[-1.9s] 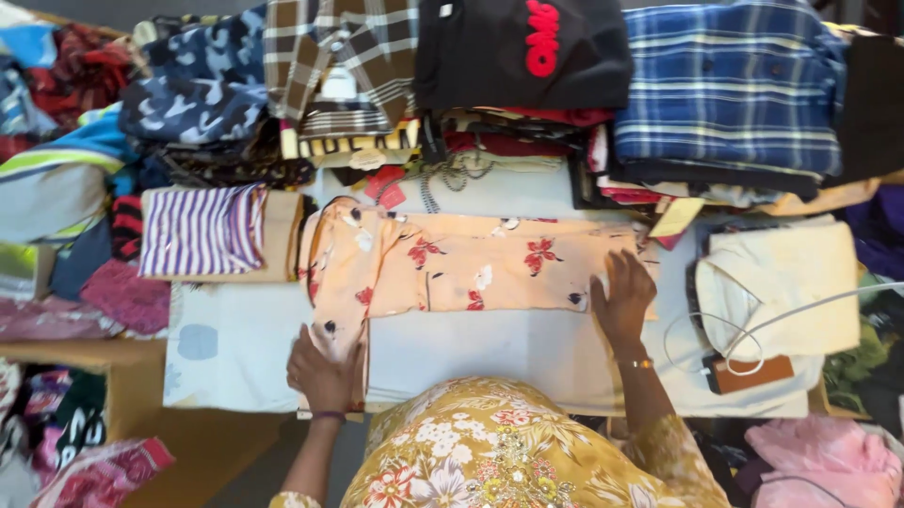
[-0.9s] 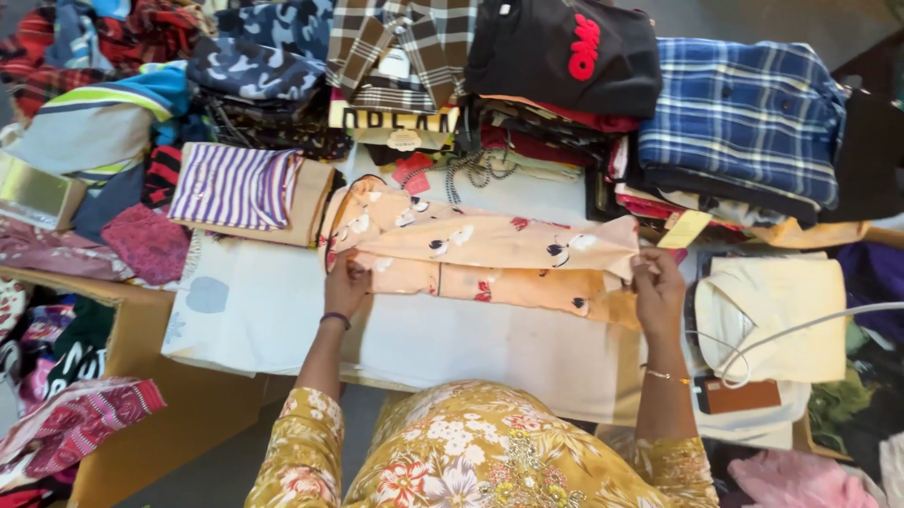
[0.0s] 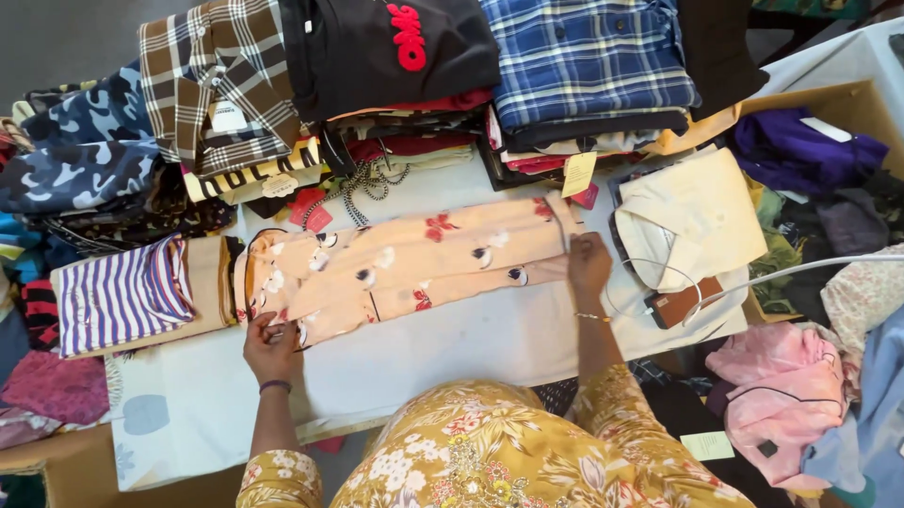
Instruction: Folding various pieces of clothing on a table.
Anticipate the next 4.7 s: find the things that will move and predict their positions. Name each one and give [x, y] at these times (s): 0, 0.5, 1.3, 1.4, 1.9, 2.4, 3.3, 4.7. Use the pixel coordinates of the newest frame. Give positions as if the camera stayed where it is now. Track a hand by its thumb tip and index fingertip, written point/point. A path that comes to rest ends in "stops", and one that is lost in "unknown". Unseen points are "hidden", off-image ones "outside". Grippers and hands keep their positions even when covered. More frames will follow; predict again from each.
peach floral shirt: [410, 265] [419, 269] [359, 281] [362, 281] [407, 272] [393, 285] [391, 278] [541, 246]
left hand: [293, 322]/[274, 314] [301, 322]/[286, 322] [385, 290]/[367, 266] [383, 288]/[353, 261] [417, 301]/[399, 270] [349, 282]/[369, 272] [403, 313]/[400, 275] [386, 322]/[382, 292]
right hand: [570, 237]/[573, 242] [552, 244]/[574, 237] [448, 282]/[459, 252] [460, 267]/[475, 245] [502, 243]/[503, 231] [438, 291]/[436, 241] [444, 304]/[441, 274] [563, 273]/[560, 248]

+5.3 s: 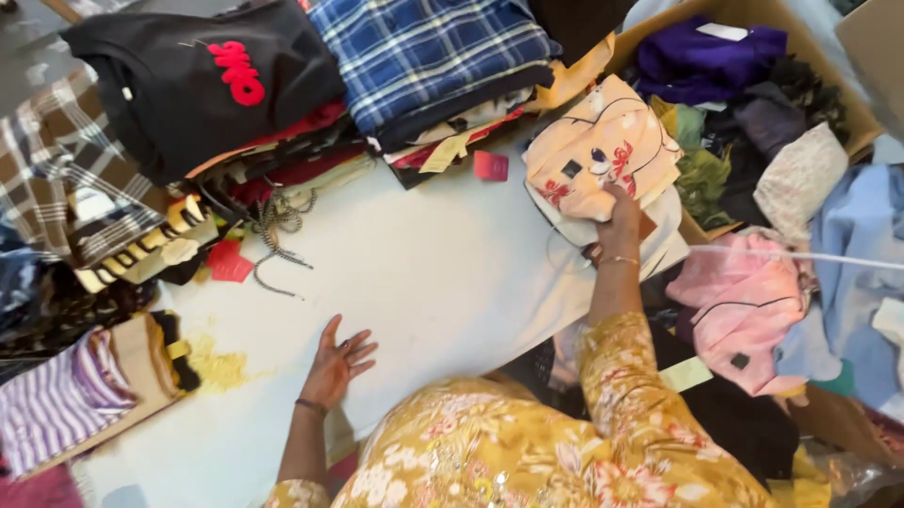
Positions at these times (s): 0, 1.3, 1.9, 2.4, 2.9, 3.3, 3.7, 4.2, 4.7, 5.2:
grey printed T-shirt: hidden hidden outside outside outside outside outside [190, 482] [208, 468] [270, 422]
left hand: [346, 350]/[339, 323] [352, 367]/[344, 338] [359, 366]/[353, 353] [231, 486]/[197, 495] outside outside outside [256, 435]/[261, 422] [290, 445]/[291, 436] [103, 469]/[110, 466]
right hand: [600, 189]/[601, 180] [561, 130]/[602, 103] [505, 145]/[522, 116] [436, 287]/[431, 260] [461, 279]/[454, 251] [472, 271]/[465, 242] [435, 281]/[432, 257] [312, 364]/[303, 349] [303, 375]/[290, 353] [449, 226]/[439, 216]

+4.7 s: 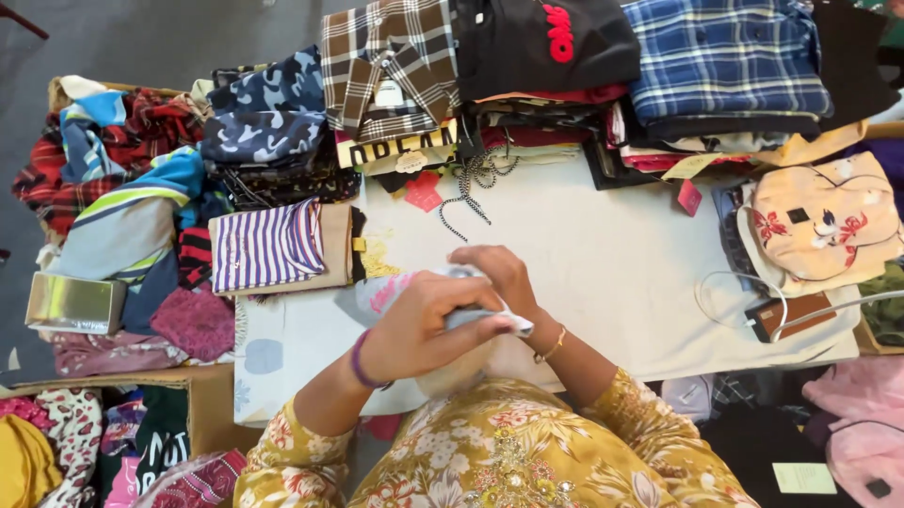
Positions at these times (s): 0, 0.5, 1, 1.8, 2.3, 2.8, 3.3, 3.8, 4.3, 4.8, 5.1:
grey printed T-shirt: [417, 313] [437, 310] [443, 275] [489, 291] [493, 265] [486, 256] [487, 259] [484, 257] [484, 265] [486, 270] [493, 284]
left hand: [497, 326]/[493, 321] [300, 281]/[301, 282] [259, 262]/[268, 240] [355, 229]/[373, 233] [380, 188]/[364, 177] [381, 305]/[344, 285] [384, 330]/[382, 328] [381, 332]/[376, 321] [378, 345]/[377, 343] [378, 363]/[371, 369] [376, 383]/[369, 385]
right hand: [459, 289]/[458, 265] [626, 223]/[624, 209] [672, 262]/[660, 233] [629, 224]/[624, 223] [601, 193]/[614, 194] [579, 291]/[588, 267] [589, 307]/[595, 284] [594, 328]/[602, 307] [624, 326]/[618, 316] [627, 326]/[636, 317] [638, 334]/[644, 326]

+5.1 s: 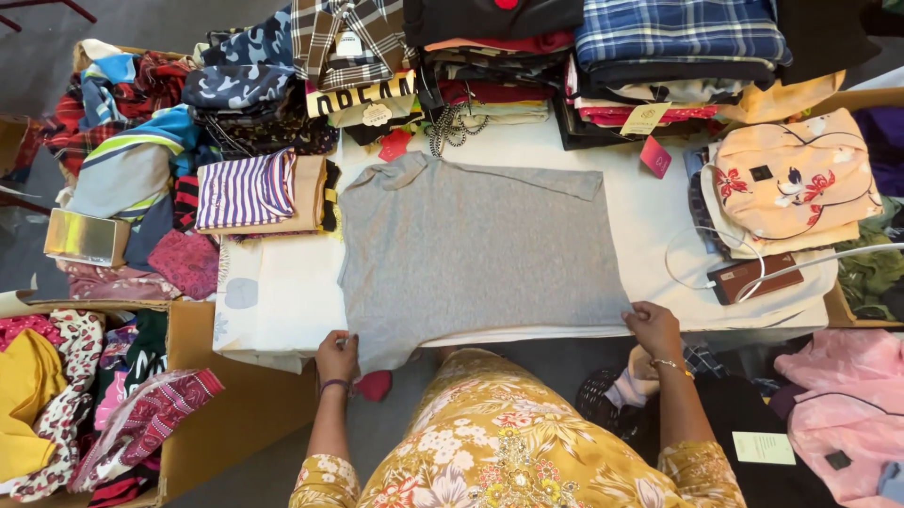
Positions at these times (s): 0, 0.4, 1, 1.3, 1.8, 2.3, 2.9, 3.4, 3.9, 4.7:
grey printed T-shirt: [480, 251] [477, 241] [465, 230] [465, 224] [467, 213] stops
left hand: [356, 333]/[350, 336] [355, 291]/[351, 287] [361, 243]/[356, 236] [379, 191]/[368, 169] [386, 163]/[379, 151] [433, 214]/[434, 187] [426, 220]/[417, 188] [472, 247]/[470, 217] [398, 236]/[383, 207] [375, 266]/[359, 240]
right hand: [623, 313]/[632, 306] [586, 281]/[595, 268] [546, 235]/[559, 207] [566, 178]/[591, 147] [517, 208]/[519, 183] [550, 192]/[563, 163] [510, 230]/[513, 200] [485, 247]/[483, 218] [548, 212]/[568, 184] [560, 256]/[582, 230]

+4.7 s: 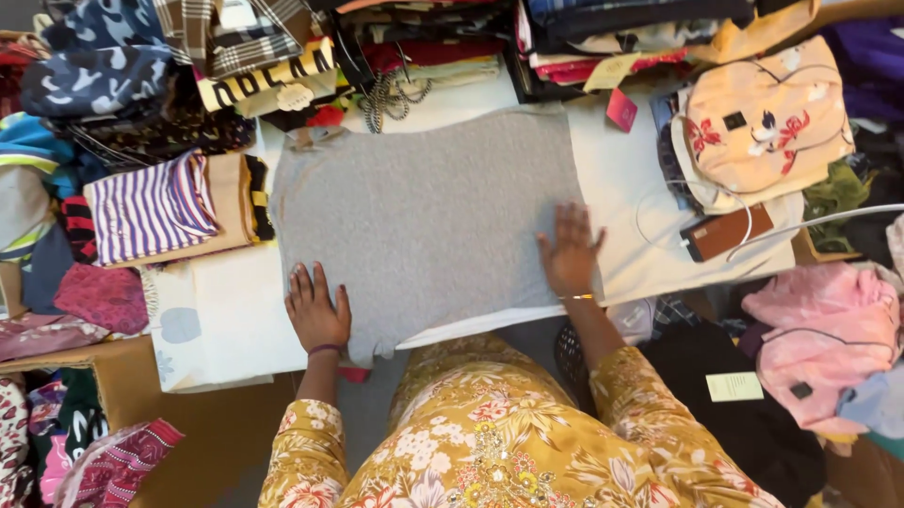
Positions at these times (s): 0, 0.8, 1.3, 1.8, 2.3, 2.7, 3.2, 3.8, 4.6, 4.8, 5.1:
grey printed T-shirt: [431, 226] [431, 226] [433, 227] [423, 228] [427, 210] [422, 213] [431, 211] [432, 209] [428, 201] stops
left hand: [341, 288]/[316, 264] [325, 313]/[295, 294] [365, 358]/[352, 345] [320, 341]/[326, 337] [307, 241]/[310, 243] [306, 246]/[294, 229] [305, 292]/[289, 288] [299, 284]/[280, 274] [332, 291]/[302, 266] [337, 288]/[308, 263] [338, 292]/[309, 268]
right hand: [536, 238]/[555, 207] [568, 254]/[589, 224] [580, 258]/[591, 253] [586, 250]/[580, 241] [570, 220]/[563, 202] [574, 226]/[568, 205] [571, 199]/[581, 197] [576, 222]/[587, 210] [533, 225]/[550, 189] stops

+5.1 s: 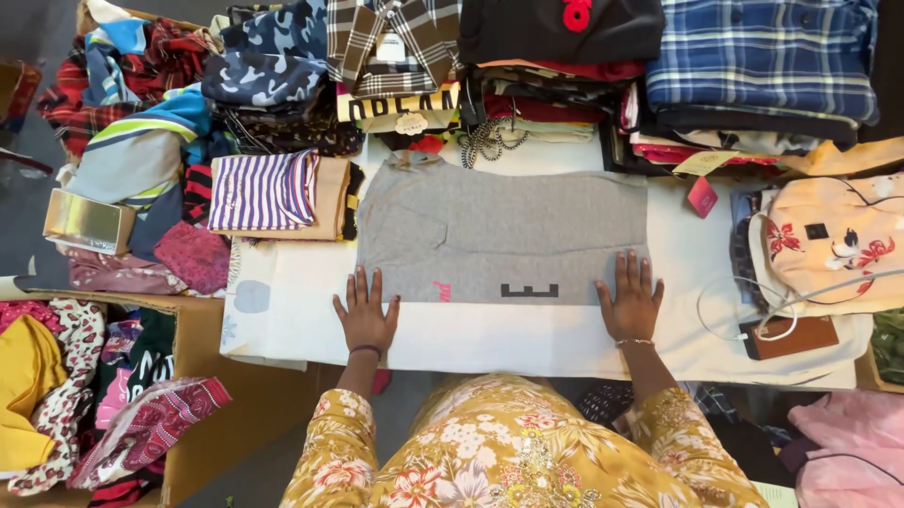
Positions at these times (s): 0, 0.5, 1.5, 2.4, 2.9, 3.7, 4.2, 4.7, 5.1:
grey printed T-shirt: [501, 237] [501, 237] [507, 247] [501, 275] [497, 274] [496, 272] [453, 265] stops
left hand: [396, 299]/[376, 270] [398, 303]/[378, 273] [394, 188]/[381, 166] [377, 275]/[372, 256] [416, 245]/[400, 215] [414, 245]/[398, 216] [462, 246]/[483, 240] [476, 264]/[460, 232] [483, 277]/[474, 242]
right hand: [598, 283]/[621, 255] [604, 286]/[625, 259] [608, 209]/[608, 183] [608, 276]/[610, 257] [567, 260]/[588, 230] [623, 259]/[657, 243] [528, 265]/[541, 239] [542, 271]/[553, 252] [532, 289]/[549, 249]

